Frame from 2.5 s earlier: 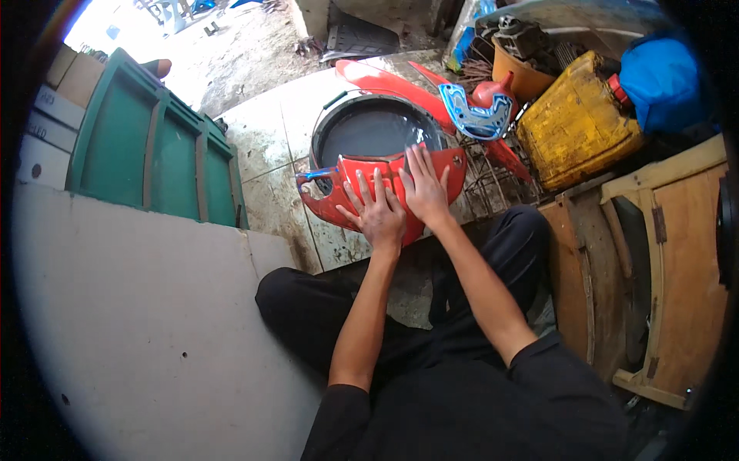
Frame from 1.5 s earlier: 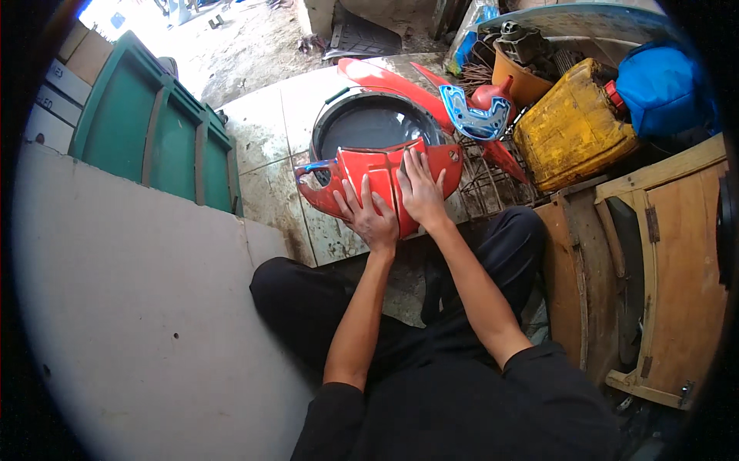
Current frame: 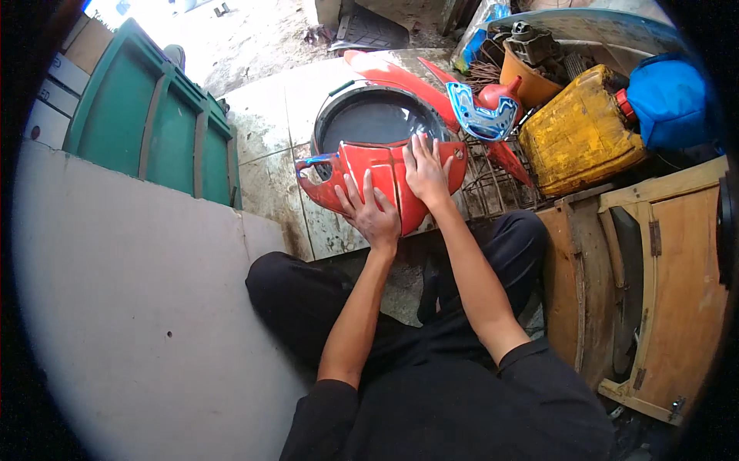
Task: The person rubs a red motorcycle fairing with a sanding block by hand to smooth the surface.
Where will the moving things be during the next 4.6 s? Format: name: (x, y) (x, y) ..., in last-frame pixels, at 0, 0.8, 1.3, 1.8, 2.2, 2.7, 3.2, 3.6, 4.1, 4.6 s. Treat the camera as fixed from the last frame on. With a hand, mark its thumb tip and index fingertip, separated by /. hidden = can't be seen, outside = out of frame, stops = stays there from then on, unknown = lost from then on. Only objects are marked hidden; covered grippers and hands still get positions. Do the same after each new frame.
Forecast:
small dark sanding block: (419, 154) (412, 190) (405, 181) (404, 191) (409, 200) (409, 197) (409, 192) (417, 159) (423, 154) (422, 151)
right hand: (401, 160)/(414, 141) (395, 198)/(409, 172) (393, 186)/(406, 161) (393, 199)/(406, 174) (398, 209)/(411, 184) (396, 208)/(411, 182) (397, 203)/(411, 177) (402, 171)/(416, 150) (405, 163)/(419, 145) (402, 159)/(419, 140)

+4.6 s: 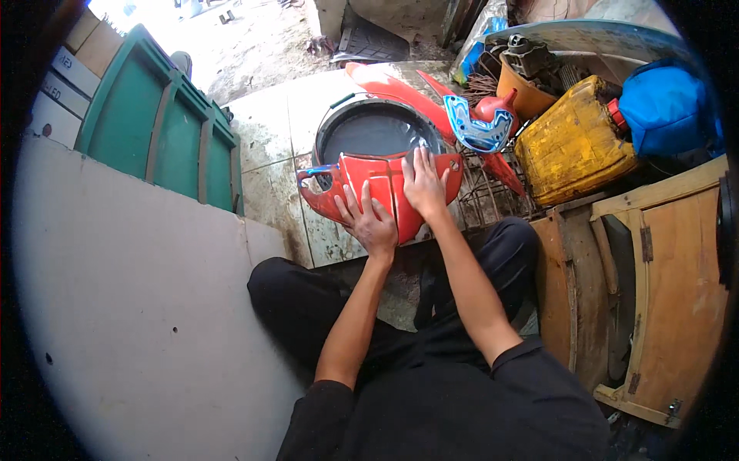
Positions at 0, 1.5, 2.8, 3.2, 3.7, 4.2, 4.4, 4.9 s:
small dark sanding block: (418, 163) (409, 161) (403, 210) (404, 226) (402, 223) (399, 220) (403, 225) (404, 216)
left hand: (371, 201)/(362, 183) (371, 204)/(362, 185) (367, 204)/(359, 186) (360, 205)/(352, 189) (357, 206)/(350, 190) unknown
right hand: (399, 170)/(416, 152) (396, 167)/(412, 150) (394, 216)/(407, 191) (396, 234)/(407, 208) (393, 231)/(404, 205) (392, 231)/(401, 204) (396, 235)/(406, 209) (396, 228)/(409, 204)

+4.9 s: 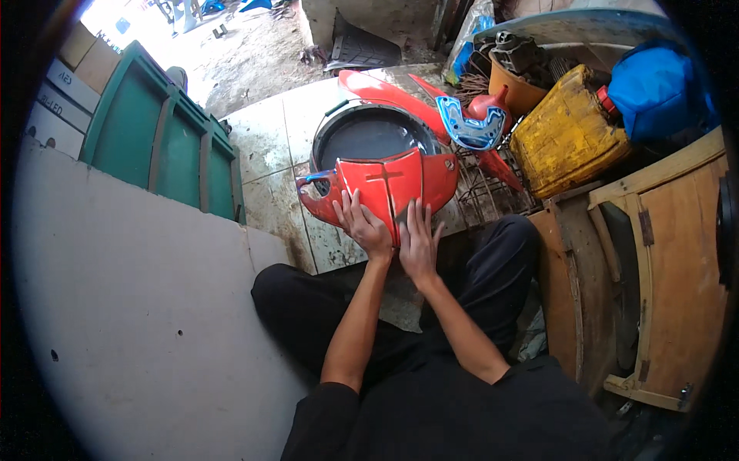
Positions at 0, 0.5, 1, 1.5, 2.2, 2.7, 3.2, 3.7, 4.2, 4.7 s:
small dark sanding block: (409, 217) (406, 200) (413, 186) (414, 178) (403, 212) (401, 207) (402, 207) (398, 208) (398, 207) (407, 215)
right hand: (401, 229)/(413, 205) (398, 216)/(412, 190) (403, 202)/(416, 179) (403, 191)/(415, 169) (397, 220)/(409, 196) (393, 212)/(404, 187) (391, 215)/(403, 192) (389, 213)/(404, 189) (385, 214)/(401, 189) (397, 220)/(408, 198)

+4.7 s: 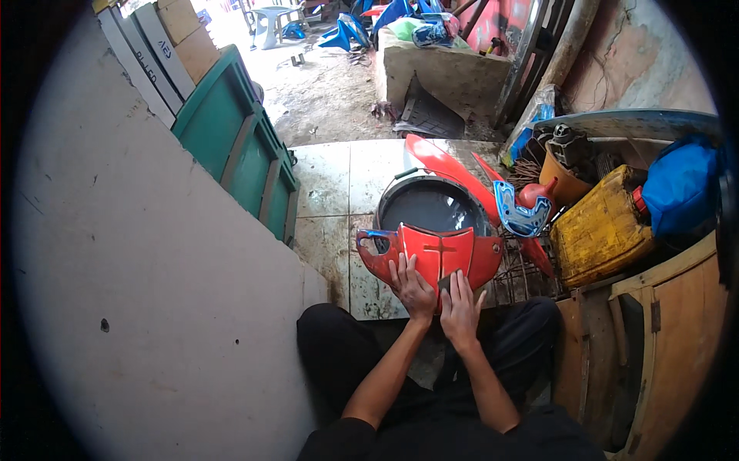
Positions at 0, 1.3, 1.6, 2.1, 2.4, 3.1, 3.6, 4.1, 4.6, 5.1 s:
small dark sanding block: (451, 285) (453, 278) (455, 254) (459, 245) (455, 263) (448, 236) (439, 234) (454, 236) (461, 240) (463, 246)
right hand: (442, 288)/(455, 269) (440, 279)/(454, 258) (443, 262)/(456, 242) (447, 252)/(457, 235) (444, 266)/(455, 248) (437, 235)/(442, 223) (428, 234)/(433, 222) (439, 241)/(446, 226) (447, 244)/(455, 229) (453, 249)/(466, 235)

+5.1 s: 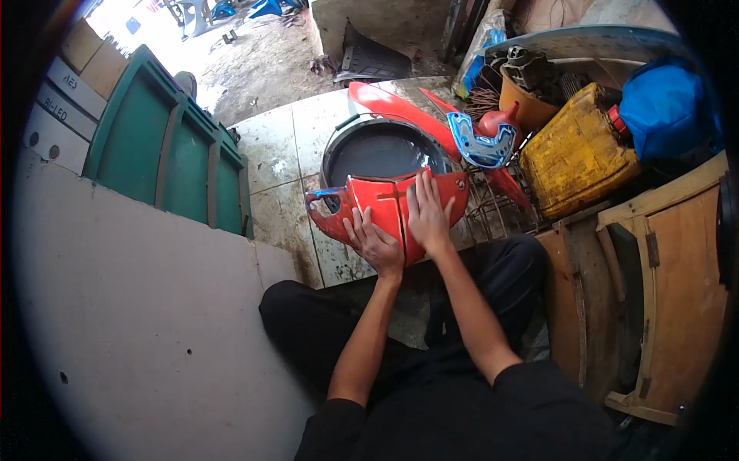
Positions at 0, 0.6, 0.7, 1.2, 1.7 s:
small dark sanding block: (421, 189) (428, 187) (429, 175) (432, 183) (437, 196)
right hand: (411, 194)/(423, 177) (415, 192)/(428, 174) (416, 181)/(428, 164) (417, 189)/(430, 170) (421, 197)/(439, 180)

